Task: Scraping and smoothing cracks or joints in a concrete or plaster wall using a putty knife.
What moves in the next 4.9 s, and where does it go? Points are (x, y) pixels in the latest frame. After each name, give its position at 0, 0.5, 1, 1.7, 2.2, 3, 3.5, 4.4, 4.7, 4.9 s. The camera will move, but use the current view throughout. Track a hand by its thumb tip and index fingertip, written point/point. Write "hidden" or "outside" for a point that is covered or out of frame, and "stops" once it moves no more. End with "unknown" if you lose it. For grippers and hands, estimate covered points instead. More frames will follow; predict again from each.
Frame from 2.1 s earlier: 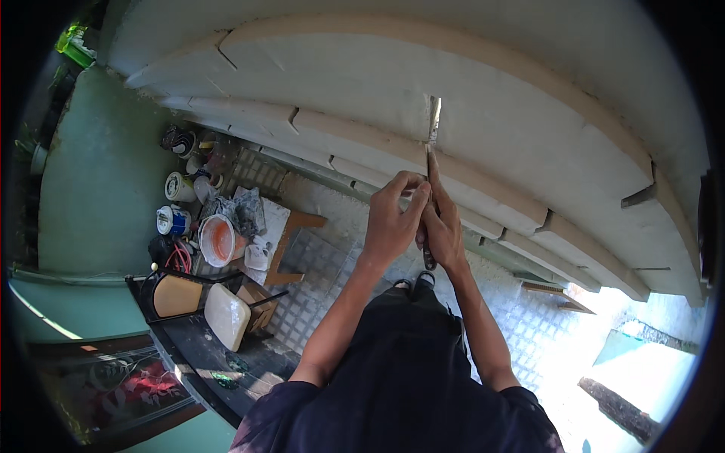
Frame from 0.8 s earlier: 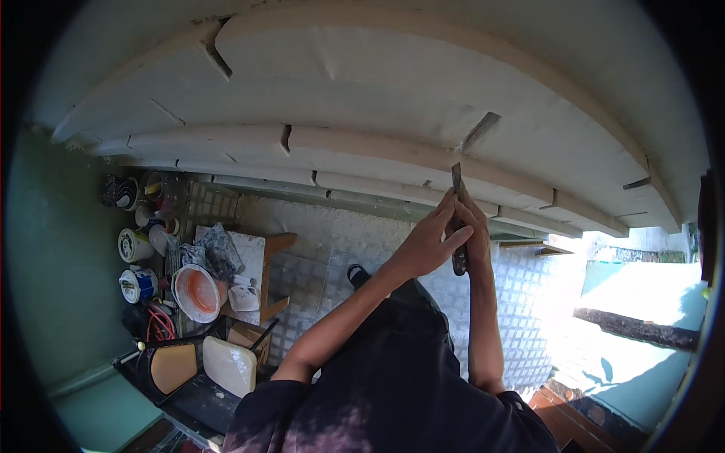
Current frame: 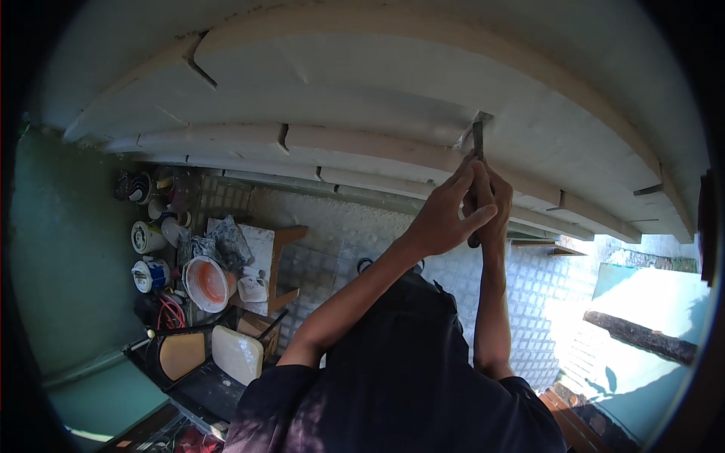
putty knife with dark handle: (476, 185) (468, 190) (463, 193) (456, 203) (382, 216) (317, 228) (294, 232) (215, 257) (202, 249) (193, 239)
left hand: (494, 210)/(475, 157) (479, 209)/(467, 166) (475, 208)/(466, 171) (474, 218)/(464, 191) (391, 228)/(376, 193) (292, 217)/(292, 206) (265, 232)/(267, 226) (210, 249)/(216, 252) (199, 249)/(202, 244) (188, 239)/(193, 235)
right hand: (476, 165)/(464, 176) (470, 169)/(457, 178) (468, 170)/(456, 181) (459, 182)/(449, 195) (375, 206)/(381, 180) (303, 226)/(300, 202) (293, 244)/(277, 225) (216, 262)/(208, 250) (208, 258)/(192, 238) (200, 250)/(183, 222)

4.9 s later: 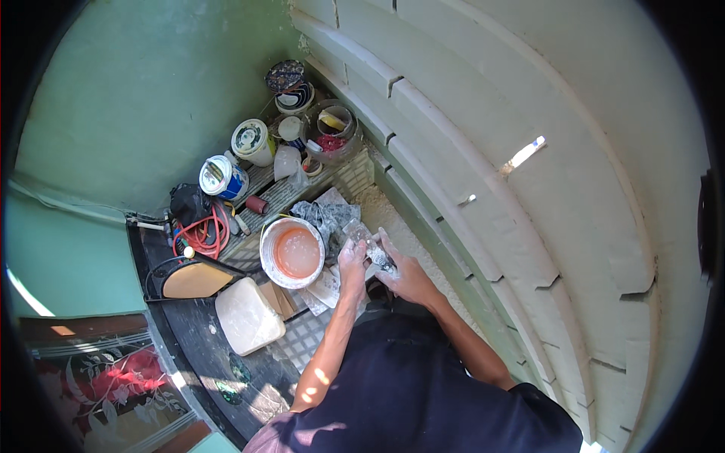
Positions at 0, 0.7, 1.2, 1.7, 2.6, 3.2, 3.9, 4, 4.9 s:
putty knife with dark handle: (373, 250) (392, 240) (369, 226) (370, 144) (367, 144) (364, 149) (426, 55) stops
left hand: (361, 240)/(367, 238) (386, 227)/(393, 227) (363, 204)/(370, 204) (368, 147)/(367, 133) (369, 140)/(369, 132) (357, 130)/(365, 131) (430, 50)/(418, 33) (429, 49)/(418, 33) unknown
right hand: (379, 273)/(384, 229) (391, 260)/(393, 226) (366, 219)/(363, 208) (370, 133)/(380, 127) (369, 132)/(380, 128) (360, 175)/(371, 140) (428, 78)/(431, 77) (425, 75)/(428, 75) (427, 72)/(428, 56)

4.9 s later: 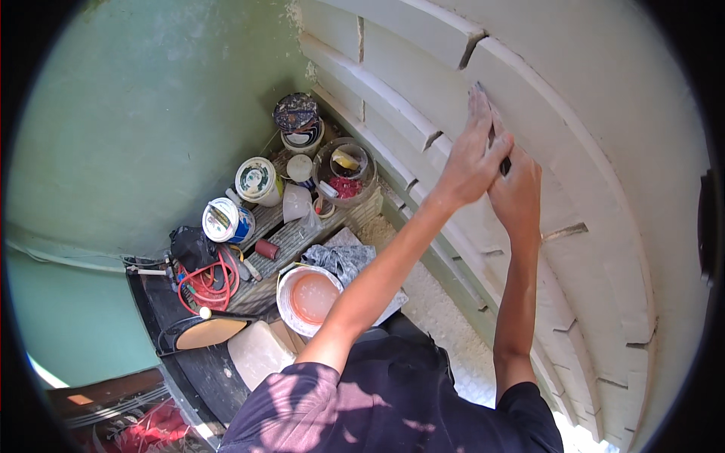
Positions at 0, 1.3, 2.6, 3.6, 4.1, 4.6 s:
putty knife with dark handle: (494, 130) (493, 118) (489, 123) (491, 121) (452, 194) (390, 320)
right hand: (494, 155)/(492, 132) (497, 143)/(495, 108) (491, 151)/(491, 122) (494, 153)/(494, 130) (455, 219)/(453, 203) (405, 336)/(404, 315)

